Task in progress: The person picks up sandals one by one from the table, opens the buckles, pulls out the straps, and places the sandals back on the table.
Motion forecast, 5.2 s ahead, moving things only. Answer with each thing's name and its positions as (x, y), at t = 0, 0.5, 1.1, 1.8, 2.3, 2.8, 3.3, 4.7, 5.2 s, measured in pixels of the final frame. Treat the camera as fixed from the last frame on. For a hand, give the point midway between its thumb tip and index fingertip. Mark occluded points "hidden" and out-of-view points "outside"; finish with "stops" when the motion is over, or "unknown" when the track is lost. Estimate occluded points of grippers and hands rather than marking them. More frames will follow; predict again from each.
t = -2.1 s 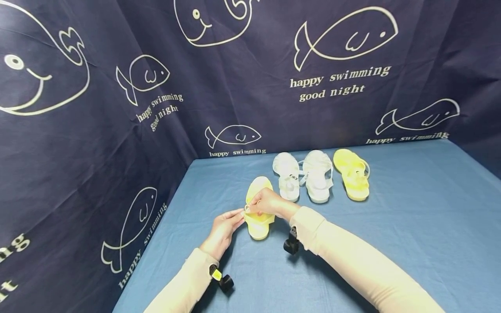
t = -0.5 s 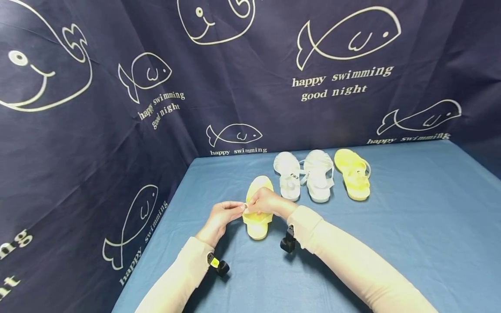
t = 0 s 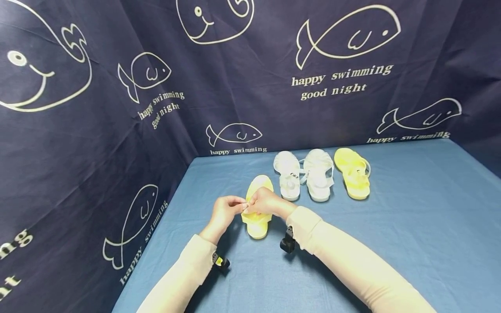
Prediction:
right hand: (252, 213) (253, 213) (251, 209) (251, 204) (252, 203) (252, 205) (253, 207) (261, 200) (263, 196)

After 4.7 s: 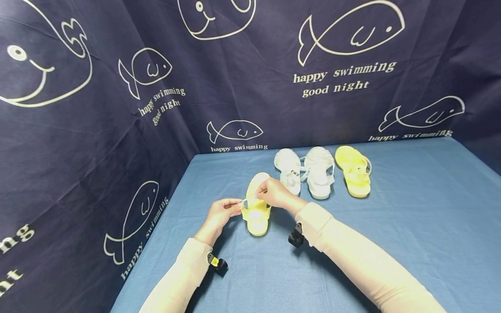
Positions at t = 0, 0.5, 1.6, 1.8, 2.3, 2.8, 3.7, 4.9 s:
right hand: (261, 197) (263, 193) (257, 182) (256, 185) (255, 190) (257, 185) (262, 185) (266, 210)

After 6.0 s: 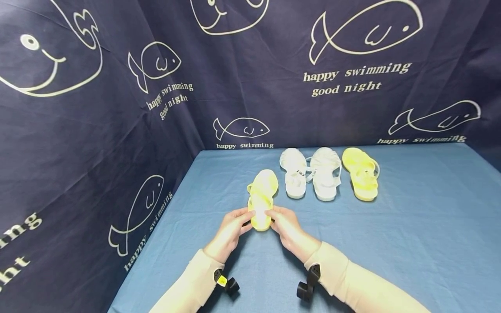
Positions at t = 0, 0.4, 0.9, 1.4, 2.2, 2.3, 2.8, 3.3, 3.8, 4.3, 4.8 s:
yellow sandal: (262, 200) (263, 196) (264, 190) (264, 186) (265, 179) (265, 178) (265, 174) stops
left hand: (259, 211) (260, 207) (263, 202) (264, 197) (265, 189) (264, 188) (264, 182) (265, 180) (265, 179) (263, 178) (260, 176)
right hand: (270, 211) (272, 206) (274, 200) (275, 195) (275, 187) (275, 185) (274, 180) (276, 179) stops

